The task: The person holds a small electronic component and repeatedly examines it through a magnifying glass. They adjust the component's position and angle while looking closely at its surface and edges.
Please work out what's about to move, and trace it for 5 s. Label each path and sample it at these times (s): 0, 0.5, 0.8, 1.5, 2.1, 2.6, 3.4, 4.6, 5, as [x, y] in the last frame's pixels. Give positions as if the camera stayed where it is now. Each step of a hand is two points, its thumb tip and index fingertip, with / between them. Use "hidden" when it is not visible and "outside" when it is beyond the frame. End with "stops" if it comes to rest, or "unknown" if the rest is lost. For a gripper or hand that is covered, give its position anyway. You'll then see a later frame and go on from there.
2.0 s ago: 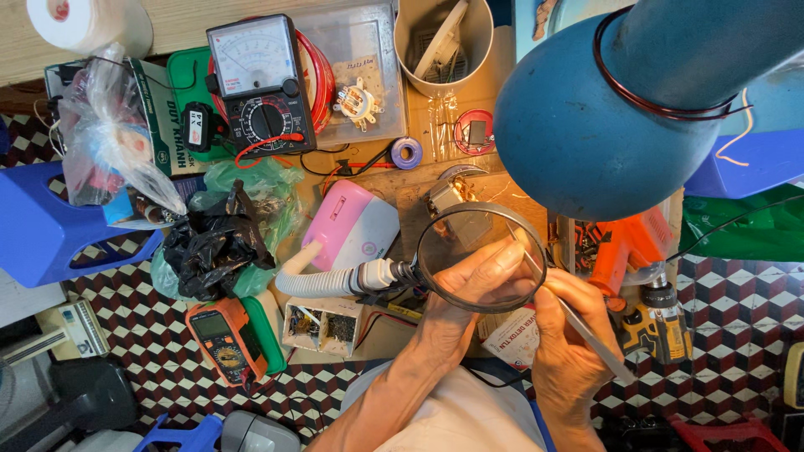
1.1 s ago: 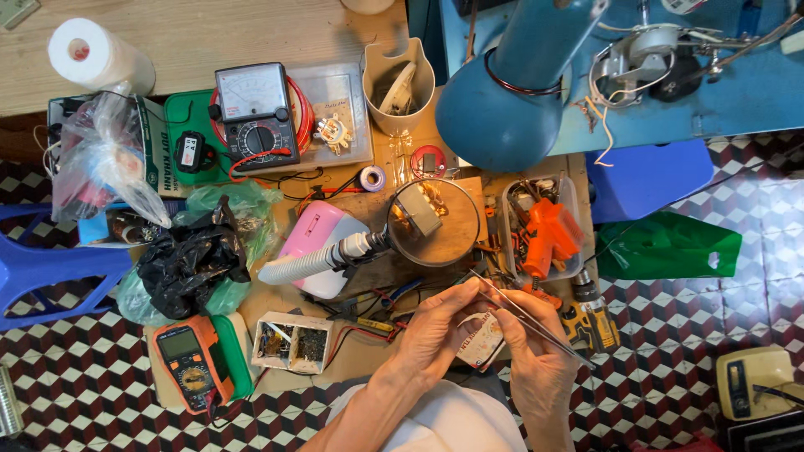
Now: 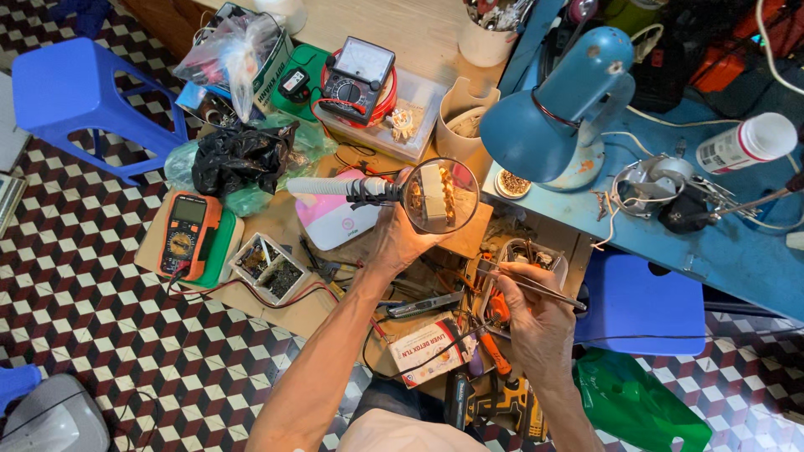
long metal tweezers: [535, 286] [520, 266] [514, 261] [499, 267] [486, 262] [493, 266] [487, 265] stops
tiny electronic component: hidden hidden hidden hidden [454, 249] [449, 249] [441, 239] stops
left hand: [455, 229]/[415, 167] [448, 235]/[426, 171] [436, 239]/[432, 175] [409, 252]/[395, 238] [441, 256]/[450, 253] [442, 253]/[454, 254] [444, 251]/[454, 246] stops
right hand: [504, 284]/[509, 269] [488, 264]/[495, 248] [482, 257]/[488, 243] [465, 262]/[470, 249] [460, 262]/[467, 246] [468, 264]/[474, 250] [464, 260]/[471, 246] [462, 258]/[466, 245] [461, 257]/[465, 242]

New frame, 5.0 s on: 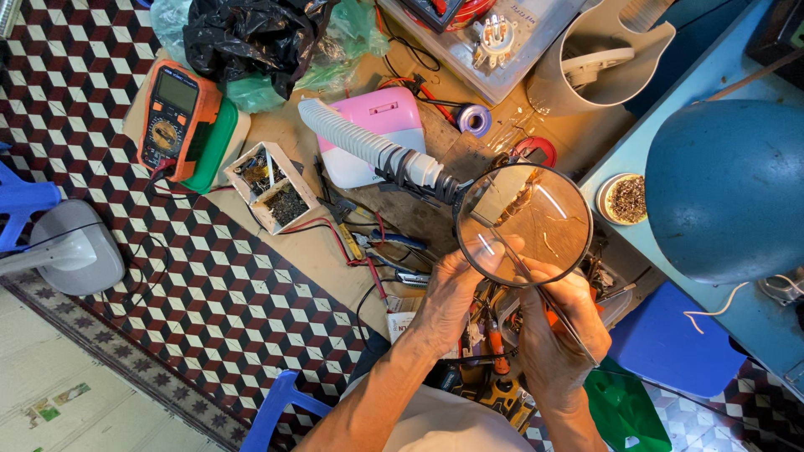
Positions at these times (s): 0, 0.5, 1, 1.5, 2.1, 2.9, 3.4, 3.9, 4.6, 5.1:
long metal tweezers: [550, 301] [550, 301] [551, 301] [550, 299] [550, 296] [555, 294] [678, 416] [552, 382] outside [714, 301]
left hand: [496, 253]/[515, 247] [494, 252]/[516, 245] [497, 251]/[518, 246] [494, 251]/[516, 245] [494, 250]/[516, 244] [495, 254]/[517, 247] [380, 260]/[391, 276] [394, 270]/[392, 259] [424, 270]/[434, 267] [500, 363]/[503, 349]
right hand: [520, 281]/[536, 268] [518, 278]/[534, 265] [519, 278]/[535, 265] [518, 275]/[532, 266] [518, 275]/[531, 265] [523, 277]/[537, 264] [666, 389]/[661, 382] [552, 367]/[524, 373] outside [738, 282]/[718, 272]

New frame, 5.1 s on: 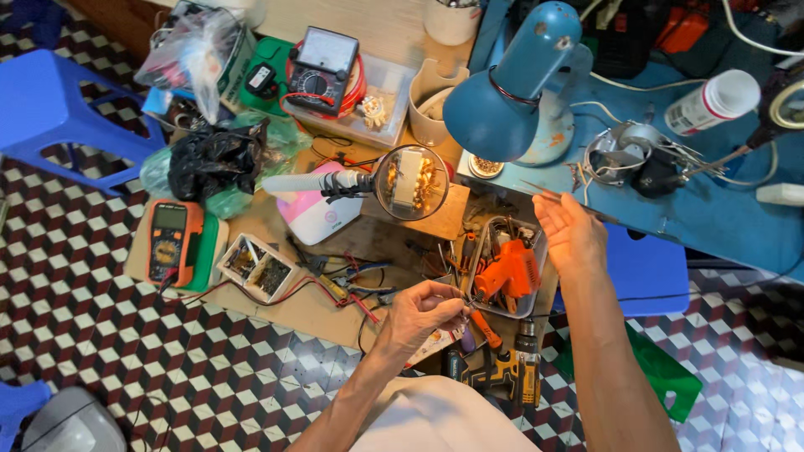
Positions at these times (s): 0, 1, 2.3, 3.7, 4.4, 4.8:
long metal tweezers: [563, 201] [544, 174] hidden hidden hidden hidden
short flat dark tweezers: [460, 291] [473, 280] [452, 245] [450, 245] stops
tiny electronic component: hidden hidden [439, 234] [433, 234] [424, 227] [422, 225]
left hand: [455, 301]/[458, 297] [464, 284]/[475, 286] [439, 241]/[445, 233] [426, 239]/[435, 235] [425, 233]/[430, 225] [423, 231]/[431, 224]
right hand: [564, 182]/[555, 183] [561, 158]/[540, 172] [451, 244]/[453, 239] [446, 246]/[446, 236] [442, 240]/[438, 229] [442, 240]/[437, 228]

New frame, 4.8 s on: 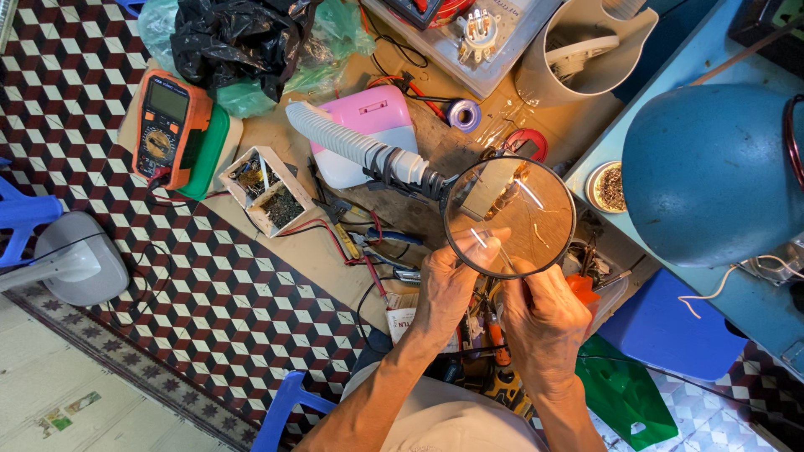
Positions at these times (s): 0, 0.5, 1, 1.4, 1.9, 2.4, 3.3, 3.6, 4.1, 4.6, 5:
short flat dark tweezers: [519, 276] [520, 276] [520, 277] [521, 278] [522, 277] [526, 264] [529, 247] stops
right hand: [513, 271]/[514, 255] [512, 270]/[516, 256] [513, 270]/[515, 255] [514, 272]/[515, 257] [515, 271]/[517, 262] [522, 271]/[524, 253] [542, 271]/[534, 234] [549, 272]/[535, 233] [555, 272]/[537, 231] [559, 270]/[537, 226] [557, 269]/[537, 223]

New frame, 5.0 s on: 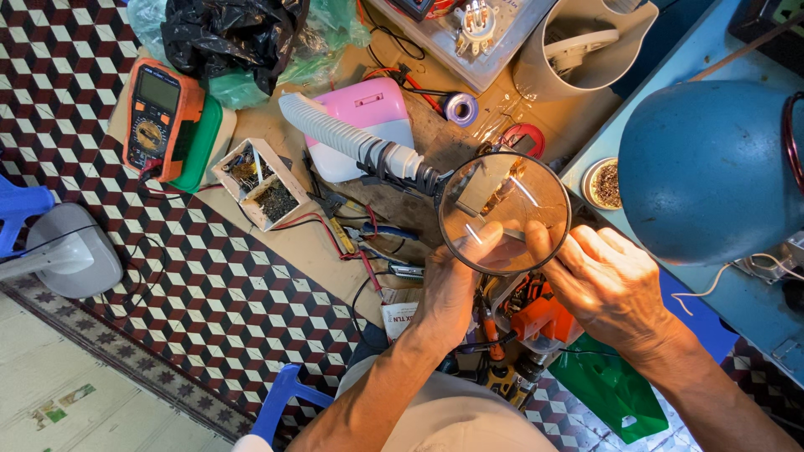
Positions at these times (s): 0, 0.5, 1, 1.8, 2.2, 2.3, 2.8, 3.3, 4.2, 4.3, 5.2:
short flat dark tweezers: [525, 240] [521, 277] [479, 289] [427, 304] [434, 313] [435, 312] [422, 304] hidden hidden hidden hidden
tiny electronic component: [502, 230] [509, 269] [467, 287] hidden hidden hidden hidden hidden hidden hidden hidden
gray block with copper-colored parts: [485, 185] [485, 185] [485, 185] [485, 185] [485, 185] [485, 185] [485, 185] [466, 223] [483, 222] stops
left hand: [489, 234]/[515, 229] [490, 270]/[506, 271] [460, 285]/[463, 280] [387, 287]/[378, 287] [399, 284]/[412, 230] [424, 273]/[430, 192] [462, 255]/[506, 164] [465, 275]/[493, 260] [480, 286]/[510, 275] [481, 285]/[509, 229] [480, 273]/[509, 239]
right hand: [552, 266]/[533, 220] [529, 298]/[536, 270] [455, 304]/[460, 287] [440, 291]/[436, 284] [455, 297]/[456, 285] [453, 295]/[457, 283] [438, 292]/[436, 283] [450, 291]/[460, 283] [465, 296]/[466, 294] [466, 297]/[470, 291] [470, 296]/[476, 294]

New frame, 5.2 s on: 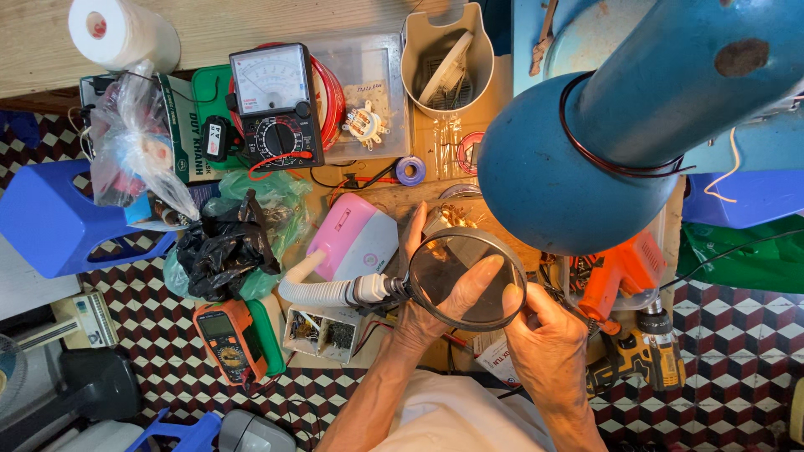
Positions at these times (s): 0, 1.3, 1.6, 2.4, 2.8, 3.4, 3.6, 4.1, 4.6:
left hand: [491, 276]/[475, 246] [495, 279]/[493, 259] [494, 278]/[495, 259] [497, 278]/[494, 255] [496, 277]/[484, 248] [485, 277]/[489, 254] [491, 284]/[461, 231] [487, 276]/[494, 256] [488, 276]/[497, 258]

